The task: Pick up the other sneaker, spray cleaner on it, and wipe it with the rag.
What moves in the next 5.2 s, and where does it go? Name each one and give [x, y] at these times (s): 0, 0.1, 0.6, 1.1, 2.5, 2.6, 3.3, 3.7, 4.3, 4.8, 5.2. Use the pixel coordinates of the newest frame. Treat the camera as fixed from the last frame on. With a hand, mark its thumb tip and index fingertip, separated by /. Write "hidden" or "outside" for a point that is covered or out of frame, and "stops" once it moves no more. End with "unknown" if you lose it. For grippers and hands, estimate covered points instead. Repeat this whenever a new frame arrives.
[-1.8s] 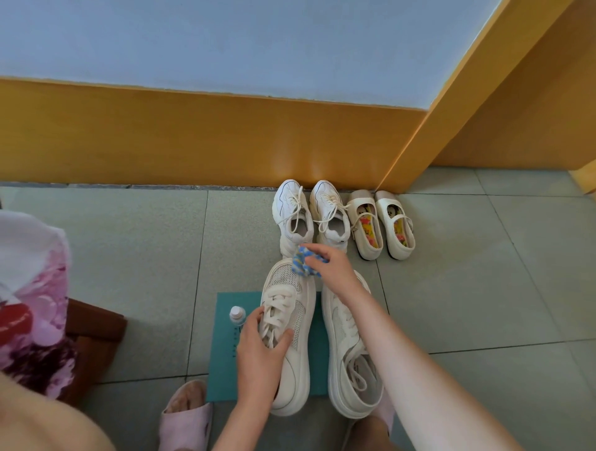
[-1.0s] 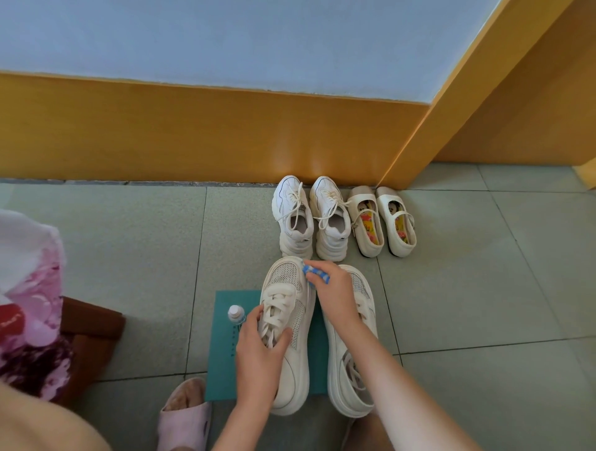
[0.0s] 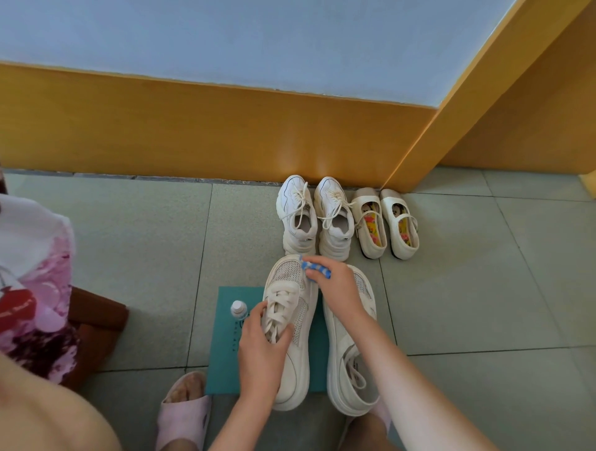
blue patterned rag: [315, 269] [318, 278] [295, 244] [304, 253] [319, 282] [319, 286] [317, 275] [314, 302] [315, 292] [312, 303] [308, 369]
right hand: [308, 271]/[302, 256] [309, 281]/[305, 265] [292, 246]/[283, 239] [300, 257]/[292, 250] [310, 282]/[311, 265] [309, 287]/[310, 270] [309, 273]/[308, 259] [310, 304]/[307, 288] [303, 289]/[309, 276] [300, 302]/[300, 288] [292, 360]/[296, 347]

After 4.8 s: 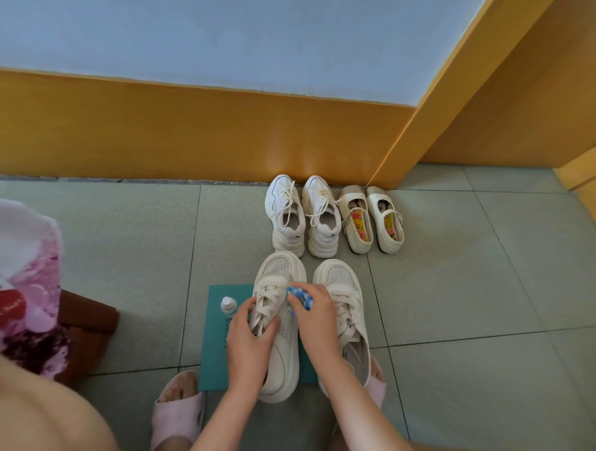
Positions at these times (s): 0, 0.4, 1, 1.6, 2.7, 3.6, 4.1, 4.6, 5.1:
blue patterned rag: [301, 297] [298, 359] [283, 409] [349, 345] [244, 267] [285, 245] [290, 253] [284, 264] [276, 278]
left hand: [278, 317]/[259, 296] [280, 316]/[259, 297] [279, 315]/[260, 298] [293, 316]/[269, 297] [247, 255]/[238, 242] [286, 242]/[292, 230] [295, 254]/[293, 247] [283, 262]/[281, 257] [277, 277]/[272, 271]
right hand: [289, 295]/[289, 283] [283, 351]/[287, 338] [266, 405]/[269, 381] [335, 334]/[340, 320] [256, 302]/[303, 265] [280, 305]/[310, 269] [286, 307]/[311, 270] stops

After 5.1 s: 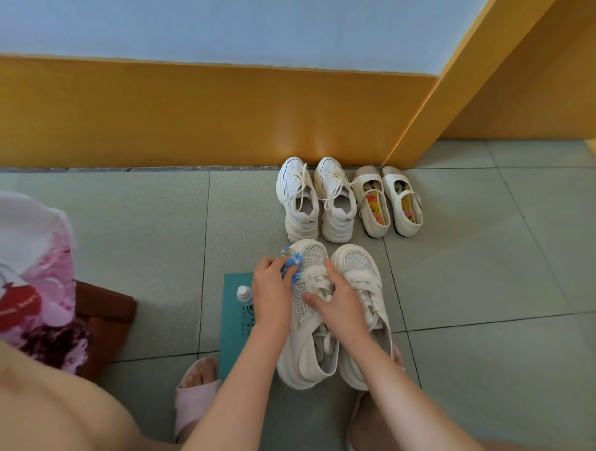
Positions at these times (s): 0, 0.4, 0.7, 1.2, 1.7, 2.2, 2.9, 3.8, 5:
blue patterned rag: [292, 265] [288, 274] [287, 285] [287, 300] [288, 310] [296, 240] [293, 260] [289, 291] [292, 290]
left hand: [292, 265]/[287, 258] [285, 272]/[283, 265] [283, 282]/[281, 273] [282, 296]/[279, 287] [284, 303]/[281, 294] [295, 235]/[294, 231] [286, 261]/[285, 254] [287, 285]/[284, 274] [289, 288]/[284, 279]

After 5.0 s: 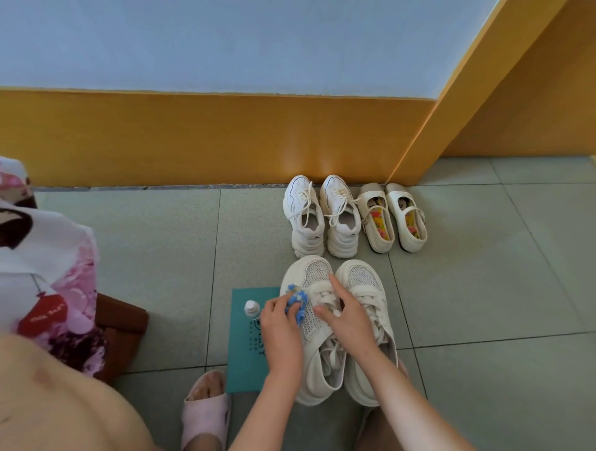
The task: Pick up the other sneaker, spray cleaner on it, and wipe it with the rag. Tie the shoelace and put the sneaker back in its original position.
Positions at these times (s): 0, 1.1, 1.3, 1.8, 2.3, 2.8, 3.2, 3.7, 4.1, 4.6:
white mesh sneaker: [313, 330] [304, 331] [304, 332] stops
blue patterned rag: [297, 303] [286, 409] [286, 440] outside [248, 448] [254, 411] [257, 425] outside stops
left hand: [294, 302]/[290, 292] [292, 370]/[292, 366] [294, 384]/[292, 381] [304, 400]/[300, 392] [253, 369]/[251, 365] [251, 359]/[246, 341] [278, 339]/[285, 325] [315, 330]/[323, 307] [315, 329]/[321, 318] [313, 303]/[320, 310]
right hand: [313, 308]/[329, 272] [304, 302]/[323, 269] [304, 301]/[323, 268] [300, 303]/[321, 273] [331, 326]/[334, 314] [322, 360]/[329, 341] [312, 342]/[328, 333] [341, 303]/[342, 315] [341, 277]/[361, 281] [355, 284]/[363, 282]

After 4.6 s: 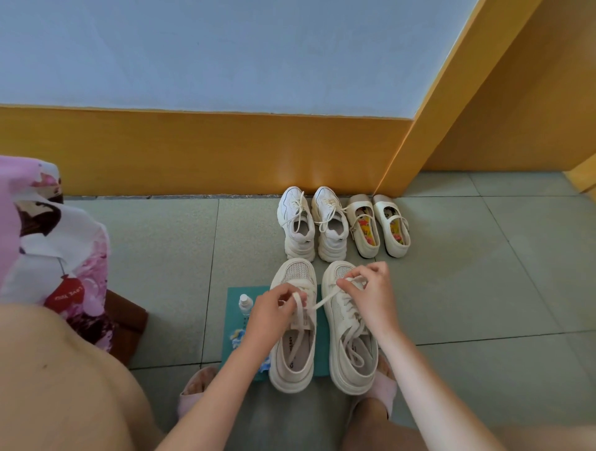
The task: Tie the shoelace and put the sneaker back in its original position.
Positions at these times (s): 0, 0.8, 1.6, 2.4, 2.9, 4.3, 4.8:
left hand: [301, 294]/[306, 300] [306, 302]/[286, 301] [305, 285]/[310, 294] [296, 295]/[300, 290] [300, 297]/[301, 288] [280, 303]/[270, 303] [292, 321]/[289, 313]
right hand: [338, 278]/[346, 277] [328, 265]/[331, 257] [301, 258]/[297, 250] [316, 295]/[300, 287] [297, 298]/[297, 294] [319, 311]/[321, 309] [317, 311]/[319, 313]

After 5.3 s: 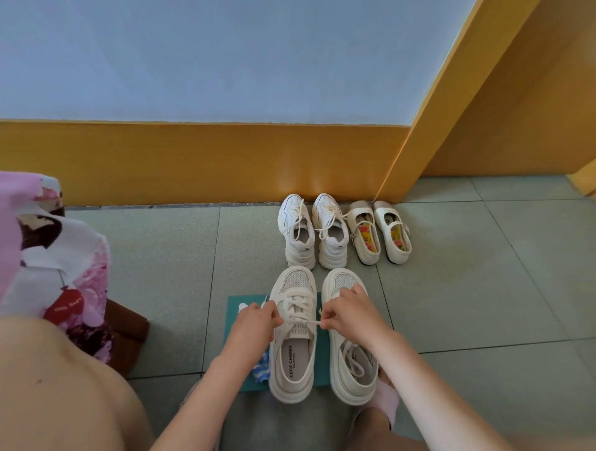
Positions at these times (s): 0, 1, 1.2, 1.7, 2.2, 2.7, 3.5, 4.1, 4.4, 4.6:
left hand: [277, 313]/[275, 319] [301, 300]/[310, 307] [310, 304]/[310, 311] [296, 294]/[306, 295] [298, 311]/[300, 306] [295, 309]/[298, 297] [300, 308]/[297, 302] [264, 309]/[272, 311] [263, 308]/[270, 309] [269, 304]/[272, 305]
right hand: [316, 319]/[319, 317] [294, 295]/[298, 292] [295, 290]/[295, 288] [305, 296]/[306, 295] [305, 308]/[296, 299] [300, 307]/[300, 312] [303, 308]/[300, 306] [331, 318]/[327, 315] [334, 319]/[329, 312] [331, 315]/[329, 315]

